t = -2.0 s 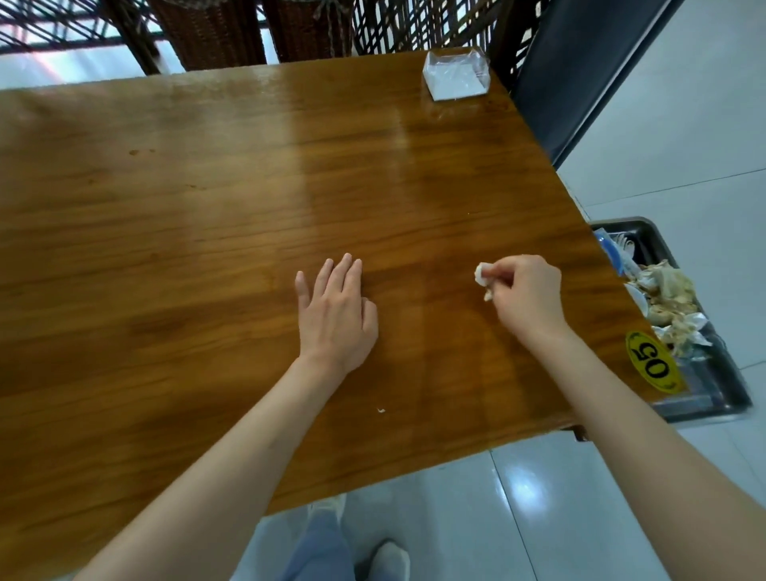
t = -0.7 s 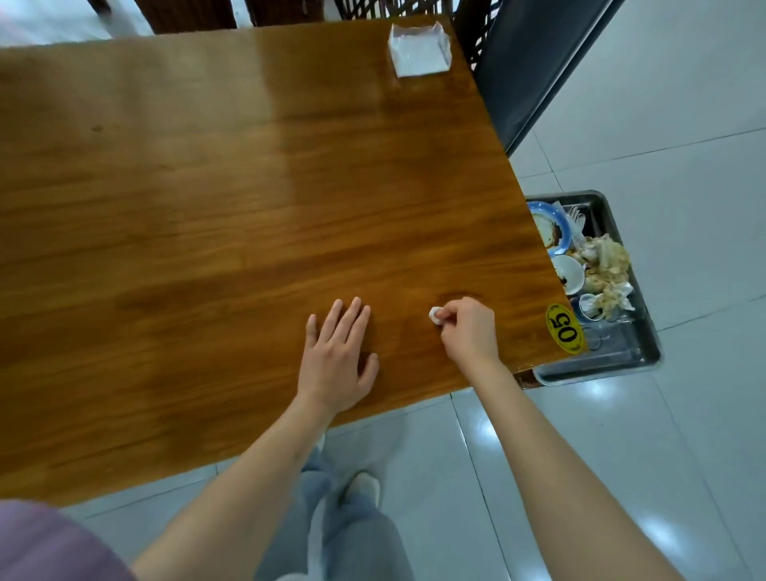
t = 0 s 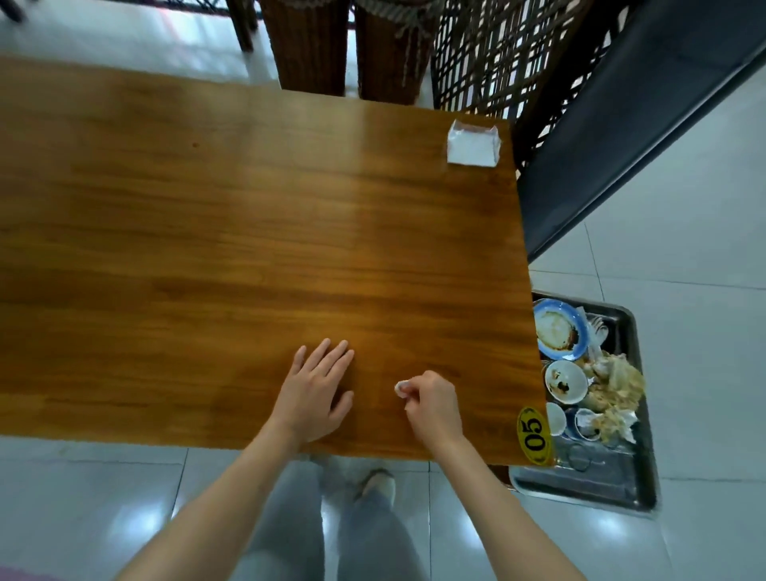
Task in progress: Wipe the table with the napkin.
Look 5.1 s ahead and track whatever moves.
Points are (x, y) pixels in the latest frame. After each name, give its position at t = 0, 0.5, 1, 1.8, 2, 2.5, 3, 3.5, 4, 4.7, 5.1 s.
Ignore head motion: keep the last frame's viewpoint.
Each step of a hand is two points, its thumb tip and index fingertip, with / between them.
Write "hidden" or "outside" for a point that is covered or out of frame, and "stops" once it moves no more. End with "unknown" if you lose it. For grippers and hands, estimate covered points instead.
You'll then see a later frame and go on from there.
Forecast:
crumpled white paper napkin: (401, 389) (364, 295) (274, 246) (281, 251) (281, 250) (195, 216) (160, 252) (130, 274) (62, 292) (59, 279) (81, 246)
left hand: (355, 388)/(351, 353) (249, 320)/(227, 291) (217, 302)/(197, 277) (213, 300)/(195, 271) (215, 302)/(196, 268) (114, 256)/(103, 225) (120, 251)/(124, 219) (23, 274)/(23, 238) (11, 297)/(14, 267) (11, 294)/(16, 264) outside
right hand: (407, 382)/(402, 382) (372, 294)/(364, 287) (281, 243)/(277, 239) (292, 252)/(280, 248) (295, 253)/(279, 248) (204, 212)/(197, 215) (173, 256)/(159, 254) (139, 276)/(131, 271) (73, 296)/(56, 293) (69, 278)/(58, 274) (86, 246)/(84, 244)

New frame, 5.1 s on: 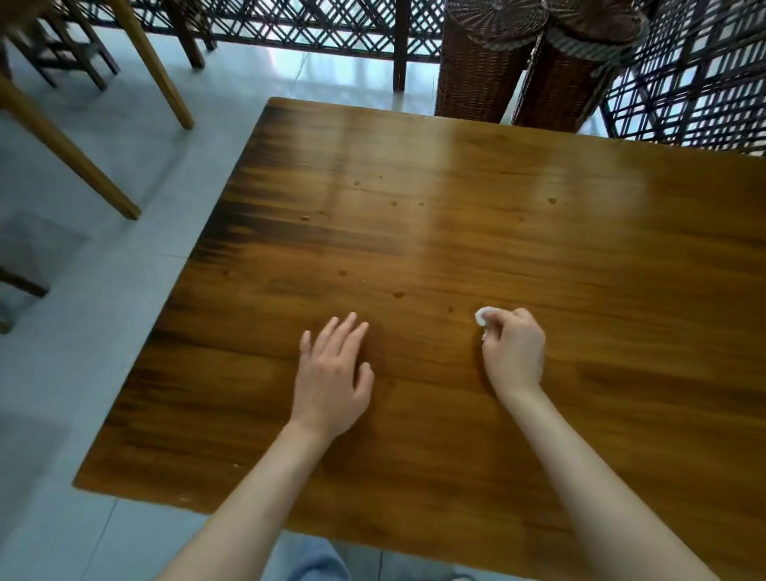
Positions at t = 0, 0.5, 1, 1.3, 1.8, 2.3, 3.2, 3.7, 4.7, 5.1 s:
crumpled white paper napkin: (482, 317) (390, 283) (377, 255) (304, 282) (308, 261) (268, 241) (302, 218) (249, 244) (232, 259) (242, 272)
left hand: (370, 359)/(367, 322) (257, 308)/(233, 267) (257, 307)/(238, 272) (258, 307)/(238, 272) (259, 307)/(226, 267) (261, 312)/(228, 277) (261, 313)/(231, 278) (224, 368)/(199, 333) (211, 367)/(192, 331) (212, 368)/(191, 332)
right hand: (495, 320)/(482, 315) (399, 292)/(391, 280) (387, 254)/(385, 250) (312, 283)/(303, 277) (314, 262)/(310, 257) (269, 244)/(263, 243) (312, 213)/(305, 213) (257, 243)/(256, 239) (240, 256)/(236, 256) (231, 275)/(243, 253)

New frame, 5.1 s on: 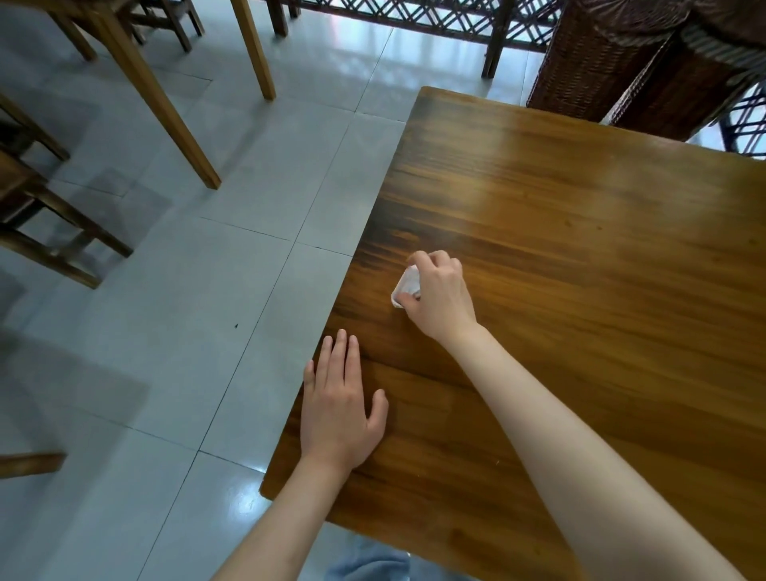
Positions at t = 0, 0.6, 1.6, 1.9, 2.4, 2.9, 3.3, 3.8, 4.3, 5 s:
crumpled white paper napkin: (407, 285) (421, 337) (493, 434) (514, 475) (548, 468) (456, 523) (593, 481) (547, 420) (534, 395) (670, 378)
left hand: (380, 387)/(353, 343) (382, 383)/(354, 337) (460, 457)/(446, 400) (454, 452)/(446, 401) (398, 434)/(406, 395) (378, 424)/(385, 389) (375, 424)/(383, 390) (376, 423)/(383, 387) (458, 399)/(468, 365) (504, 318)/(514, 282)
right hand: (398, 287)/(409, 264) (418, 347)/(412, 338) (507, 440)/(491, 425) (522, 488)/(508, 473) (561, 481)/(543, 461) (471, 544)/(451, 529) (603, 494)/(589, 482) (566, 428)/(548, 407) (551, 402)/(534, 383) (684, 393)/(669, 375)

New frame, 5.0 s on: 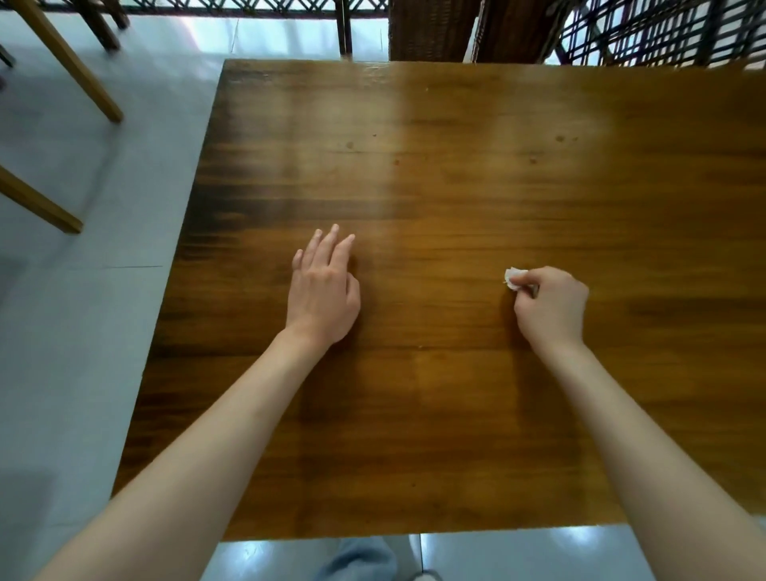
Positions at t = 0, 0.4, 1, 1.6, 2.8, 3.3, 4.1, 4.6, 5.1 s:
crumpled white paper napkin: (513, 278) (419, 338) (409, 336) (381, 186) (461, 148) (364, 129) (342, 179) (305, 183) (325, 209)
left hand: (348, 267)/(349, 230) (342, 249)/(346, 214) (329, 235)/(331, 201) (322, 195)/(313, 159) (332, 169)/(310, 130) (330, 166)/(307, 128) (291, 239)/(268, 199) (295, 240)/(268, 196) (289, 244)/(265, 203)
right hand: (526, 287)/(513, 276) (423, 364)/(411, 348) (426, 362)/(411, 355) (394, 185)/(382, 179) (466, 155)/(459, 153) (377, 131)/(366, 138) (353, 175)/(342, 171) (313, 177)/(300, 179) (334, 213)/(317, 205)

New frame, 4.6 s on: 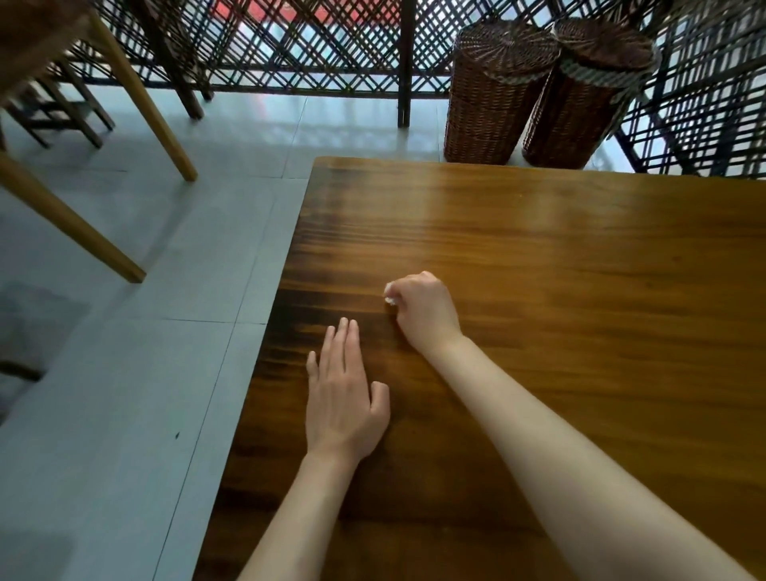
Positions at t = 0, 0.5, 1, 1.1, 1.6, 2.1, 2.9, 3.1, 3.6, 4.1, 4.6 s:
crumpled white paper napkin: (390, 296) (413, 330) (589, 302) (610, 294) (672, 248) (765, 246) (716, 222) (702, 216) (685, 217) (748, 283) outside
left hand: (381, 369)/(355, 315) (371, 368)/(349, 320) (495, 335)/(479, 283) (539, 329)/(525, 278) (643, 298)/(635, 254) (637, 301)/(631, 260) (598, 242)/(587, 207) (600, 242)/(587, 209) (594, 243)/(583, 211) (683, 302)/(673, 268) outside
right hand: (400, 292)/(386, 291) (424, 336)/(404, 324) (607, 309)/(585, 301) (630, 298)/(606, 294) (698, 251)/(666, 255) outside/(764, 239) (728, 224)/(708, 226) (708, 213)/(698, 215) (702, 219)/(681, 216) outside/(742, 283) outside

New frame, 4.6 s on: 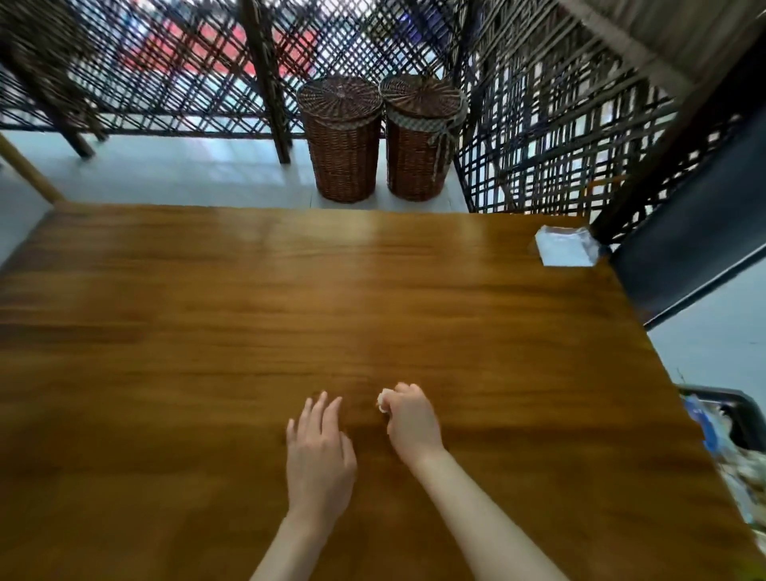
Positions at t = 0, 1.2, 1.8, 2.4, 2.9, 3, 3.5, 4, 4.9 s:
crumpled white paper napkin: (384, 400) outside (413, 397) (332, 301) (350, 333) (363, 340) (483, 484) outside hidden
left hand: (341, 427)/(337, 394) outside/(318, 564) (296, 425)/(291, 381) (305, 319)/(304, 291) (303, 333)/(298, 300) (301, 344)/(296, 309) (349, 495)/(331, 428) outside unknown
right hand: (394, 402)/(378, 401) outside (426, 400)/(407, 406) (340, 296)/(330, 301) (357, 333)/(346, 335) (368, 347)/(354, 345) (491, 497)/(470, 480) outside unknown

